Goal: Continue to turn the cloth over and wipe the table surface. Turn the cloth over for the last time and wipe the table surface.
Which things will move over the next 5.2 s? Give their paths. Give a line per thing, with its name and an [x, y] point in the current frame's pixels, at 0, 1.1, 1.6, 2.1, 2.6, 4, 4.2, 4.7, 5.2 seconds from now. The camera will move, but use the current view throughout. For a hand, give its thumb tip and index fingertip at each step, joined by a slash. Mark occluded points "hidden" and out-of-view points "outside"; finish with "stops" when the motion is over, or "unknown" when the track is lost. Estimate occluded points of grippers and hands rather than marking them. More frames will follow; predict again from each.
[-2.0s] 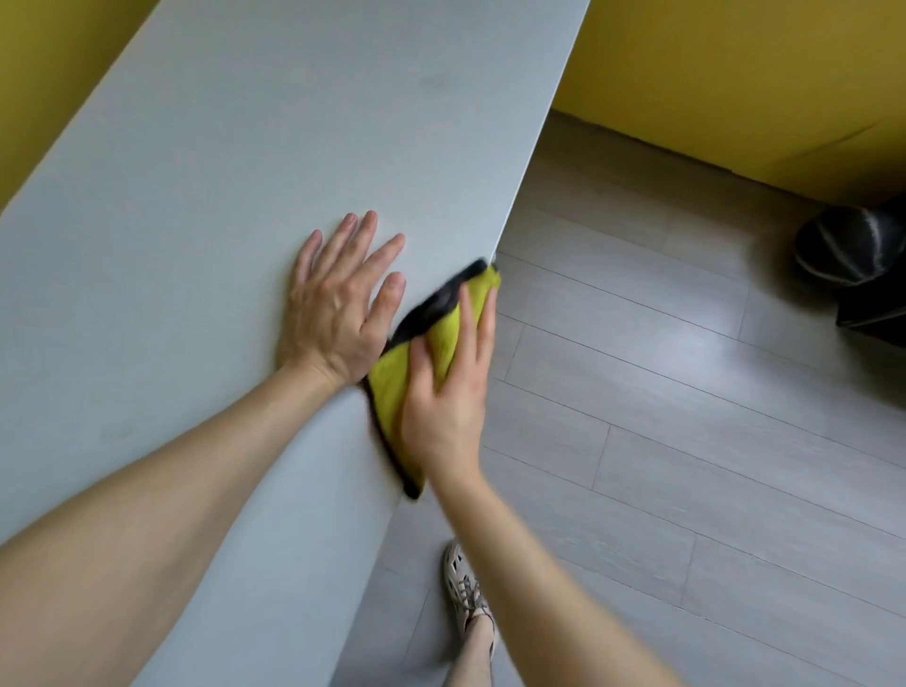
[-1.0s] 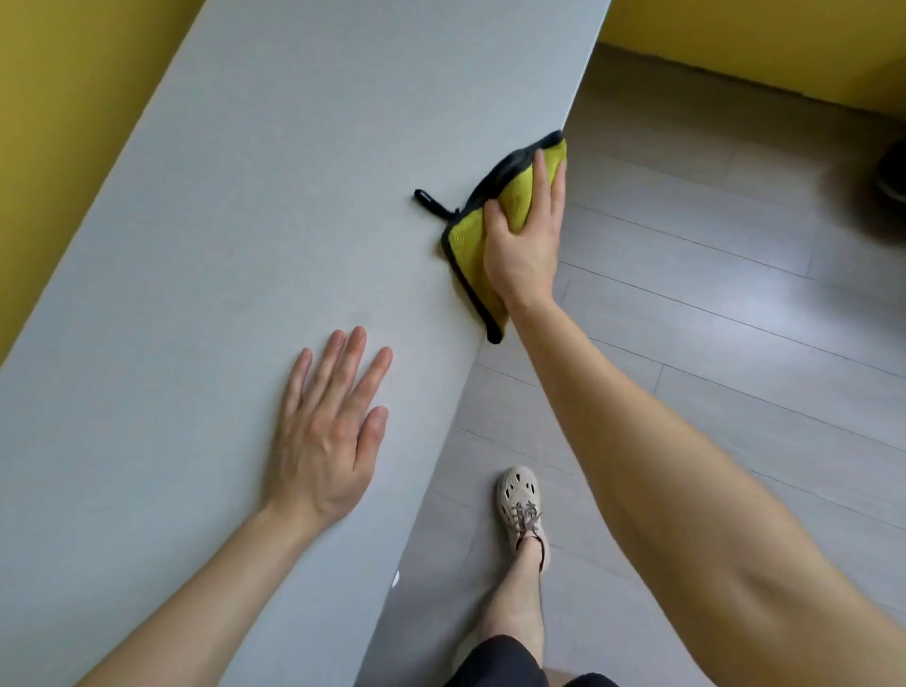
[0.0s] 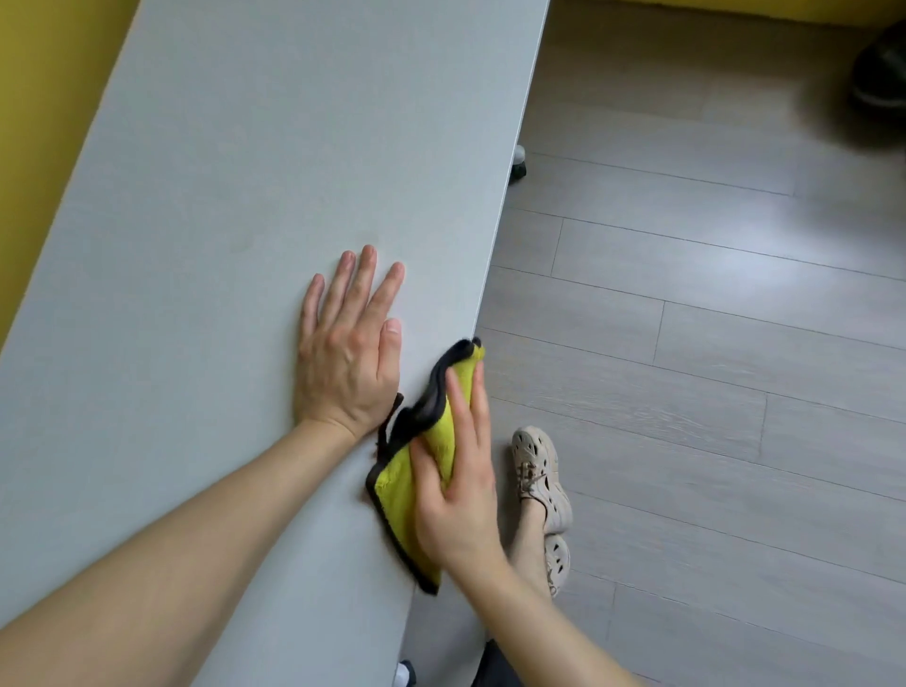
yellow cleaning cloth with black trim: [426, 450] [402, 536] [419, 480] [407, 519] outside outside outside outside outside
left hand: [389, 315]/[392, 260] [377, 331]/[379, 301] [309, 631]/[326, 573] [309, 631]/[324, 571] [310, 631]/[327, 569] outside outside outside outside
right hand: [416, 437]/[447, 361] [397, 519]/[427, 449] [416, 468]/[436, 399] [404, 506]/[428, 440] outside/[364, 678] outside outside outside outside

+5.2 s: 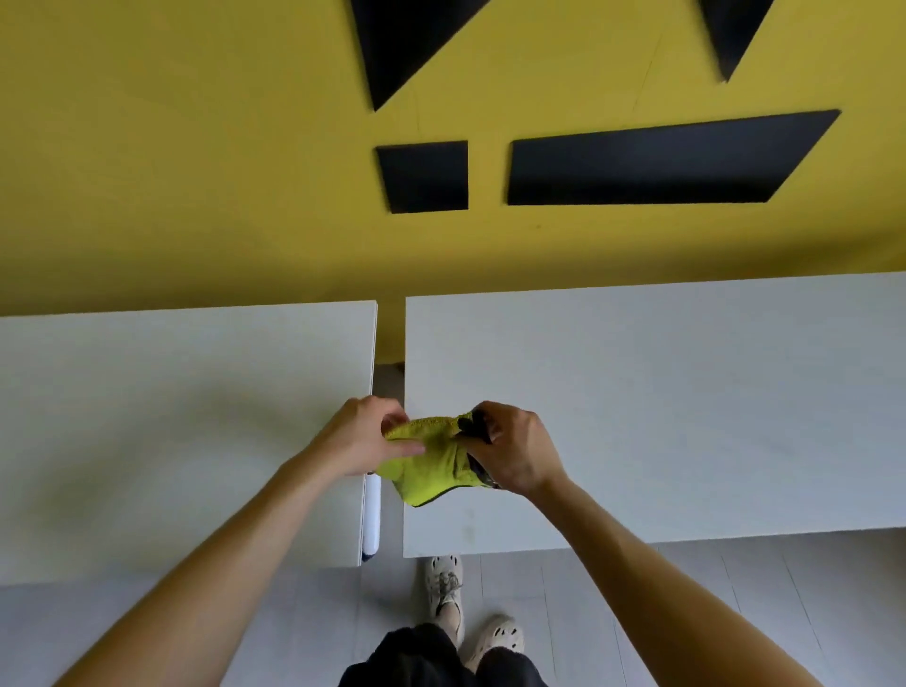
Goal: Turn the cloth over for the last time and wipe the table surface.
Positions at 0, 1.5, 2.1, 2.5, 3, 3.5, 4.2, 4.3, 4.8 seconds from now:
yellow cleaning cloth with black trim: [435, 456] [417, 387] [413, 357] [410, 347] [412, 355] [412, 379] [411, 359] [412, 335] [412, 385]
left hand: [425, 453]/[404, 435] [412, 396]/[399, 396] [431, 364]/[403, 344] [413, 351]/[397, 337] [415, 360]/[398, 343] [417, 386]/[400, 365] [416, 362]/[396, 346] [416, 340]/[397, 328] [417, 394]/[396, 374]
right hand: [463, 436]/[480, 440] [506, 370]/[495, 376] [455, 363]/[454, 334] [457, 362]/[456, 333] [458, 362]/[457, 333] [457, 363]/[457, 331] [447, 373]/[450, 336] [447, 375]/[448, 342] [454, 435]/[450, 401]

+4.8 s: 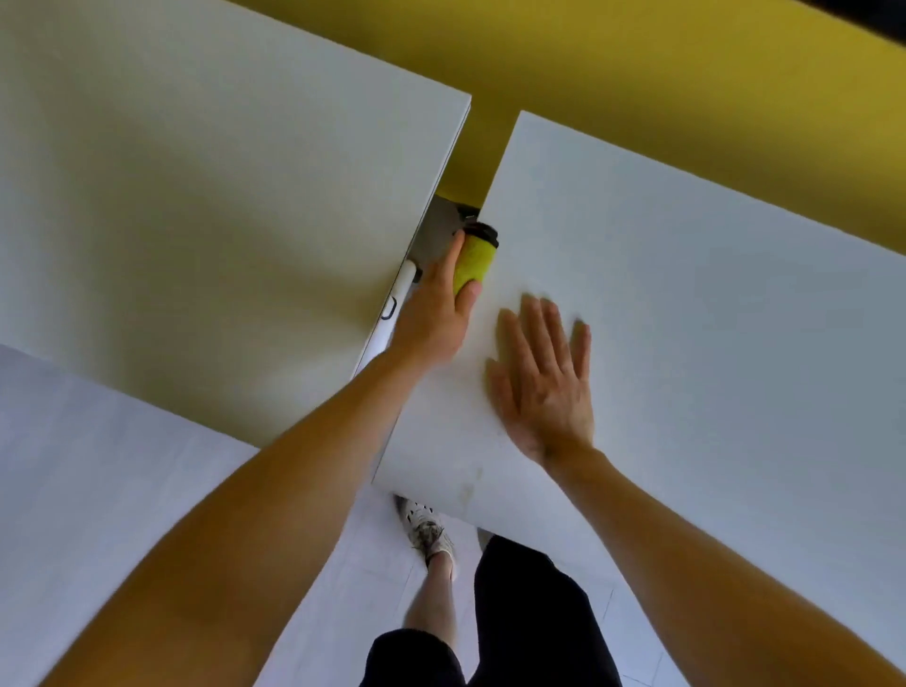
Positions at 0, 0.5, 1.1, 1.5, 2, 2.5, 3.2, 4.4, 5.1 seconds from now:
yellow cleaning cloth with black trim: [473, 261] [434, 344] [464, 273] [446, 306] [482, 219] [618, 77] [644, 175] [629, 171] [597, 161]
left hand: [474, 277]/[456, 233] [436, 359]/[417, 311] [470, 291]/[450, 242] [455, 317]/[438, 274] [487, 233]/[472, 194] [599, 114]/[625, 41] [521, 234]/[515, 194] [520, 236]/[510, 201] [527, 235]/[539, 211]
right hand: [502, 360]/[517, 310] [500, 358]/[518, 308] [499, 361]/[519, 309] [549, 261]/[573, 220] [544, 266]/[571, 221] [631, 226]/[628, 215] [616, 170]/[656, 161] [622, 153]/[638, 177] [590, 148]/[606, 163]

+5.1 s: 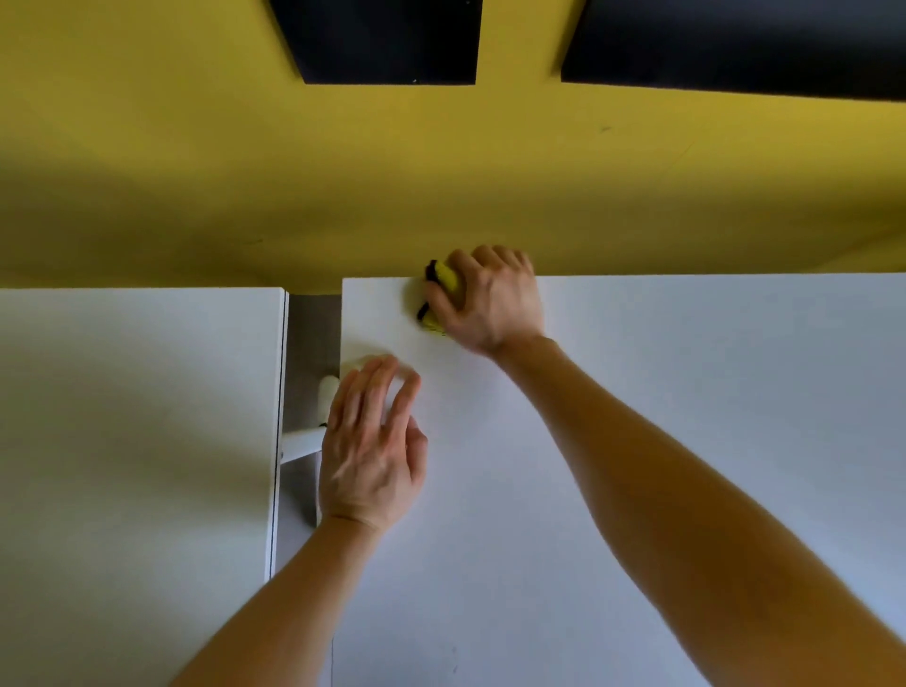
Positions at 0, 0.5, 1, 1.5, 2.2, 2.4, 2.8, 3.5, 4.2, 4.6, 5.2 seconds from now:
yellow cleaning cloth with black trim: [449, 290] [597, 284] [481, 297] [425, 294] [647, 285] [552, 294] [759, 294] [771, 286] [771, 285] [643, 295] [745, 291]
left hand: [403, 413]/[408, 373] [400, 412]/[405, 371] [399, 412]/[403, 373] [420, 410]/[402, 372] [607, 412]/[569, 367] [631, 402]/[592, 362] [623, 407]/[588, 370] [622, 398]/[591, 364] [632, 398]/[596, 360] [631, 393]/[596, 358] [834, 390]/[799, 356]
right hand: [435, 284]/[460, 284] [583, 263]/[605, 280] [470, 287]/[494, 287] [418, 288]/[449, 290] [644, 273]/[662, 285] [546, 285]/[560, 284] [744, 287]/[766, 289] [769, 269]/[781, 284] [765, 272]/[779, 286] [644, 284]/[646, 278] [750, 279]/[742, 272]

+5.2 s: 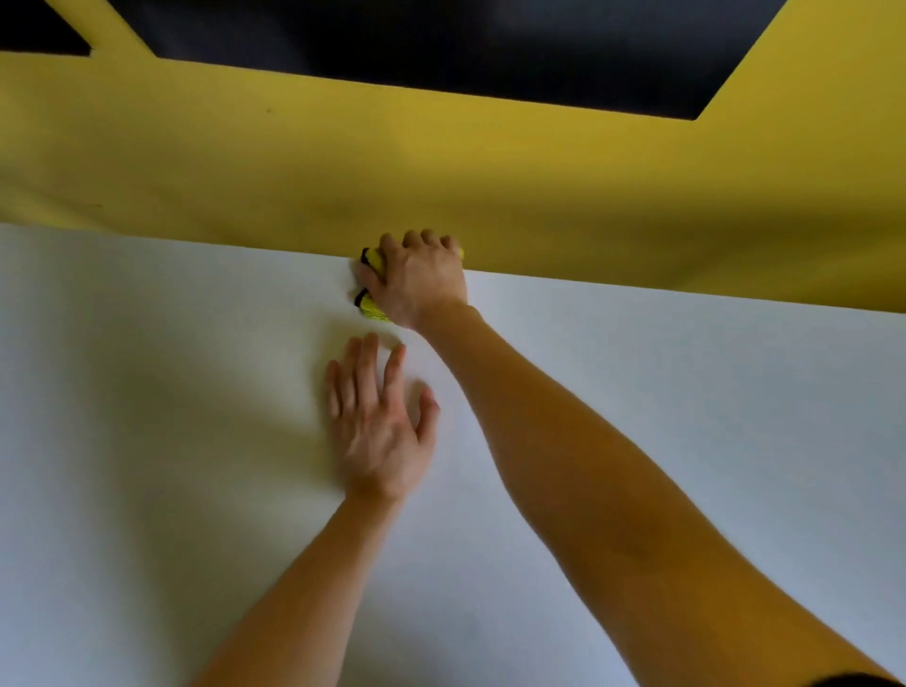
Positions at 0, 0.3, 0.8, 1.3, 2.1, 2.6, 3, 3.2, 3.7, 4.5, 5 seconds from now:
yellow cleaning cloth with black trim: [377, 278] [620, 304] [420, 287] [426, 283] [390, 277] [544, 288] [693, 305] [804, 312] [737, 308] [831, 322] [735, 311]
left hand: [419, 383]/[391, 345] [420, 385]/[393, 345] [416, 384]/[389, 344] [416, 384]/[389, 344] [416, 380]/[390, 343] [423, 381]/[434, 349] [587, 399]/[575, 357] [638, 419]/[628, 373] stops
right hand: [356, 263]/[393, 261] [608, 287]/[635, 293] [416, 275]/[444, 274] [417, 274]/[448, 273] [378, 265]/[407, 266] [546, 273]/[567, 287] [690, 288]/[709, 301] [812, 293]/[823, 316] [729, 289]/[750, 305] [829, 302]/[843, 318] [736, 296]/[745, 305]

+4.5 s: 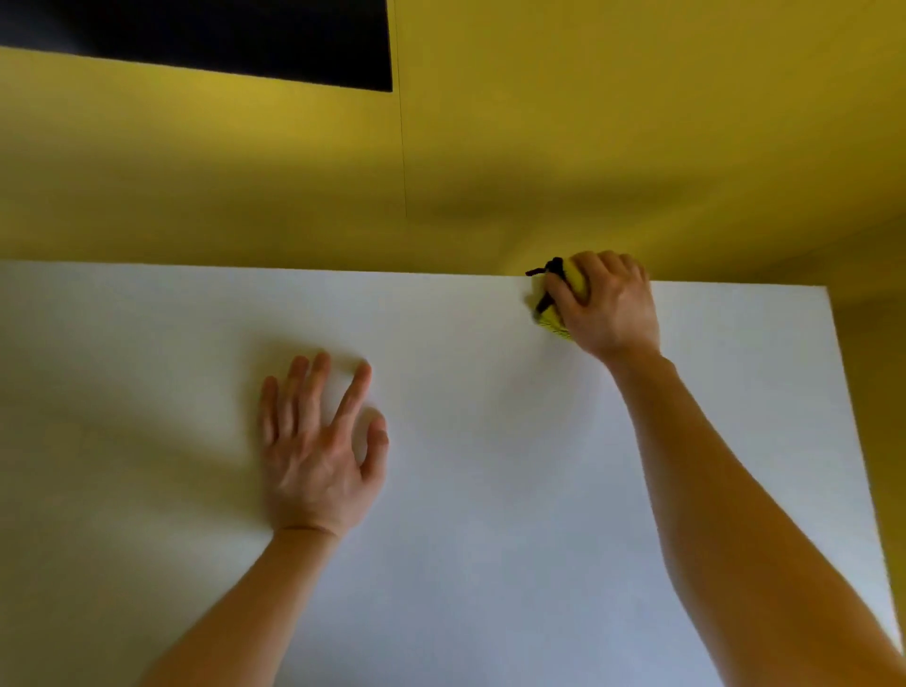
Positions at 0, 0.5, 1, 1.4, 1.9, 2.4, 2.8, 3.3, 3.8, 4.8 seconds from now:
yellow cleaning cloth with black trim: [565, 292] [479, 288] [381, 290] [602, 286] [736, 295] [669, 288] [572, 293] [785, 289] [791, 324] outside
left hand: [366, 409]/[354, 360] [367, 406]/[353, 360] [369, 408]/[353, 358] [494, 406]/[479, 360] [614, 396]/[594, 340] [607, 396]/[588, 340] [613, 396]/[604, 341] [698, 486]/[716, 352] [699, 502]/[750, 365] [697, 543]/[697, 477]
right hand: [556, 273]/[578, 287] [471, 274]/[493, 281] [371, 279]/[398, 280] [608, 267]/[619, 285] [740, 269]/[747, 288] [671, 268]/[678, 285] [573, 285]/[580, 284] [782, 285]/[800, 288] [790, 319]/[804, 327] [901, 567]/outside

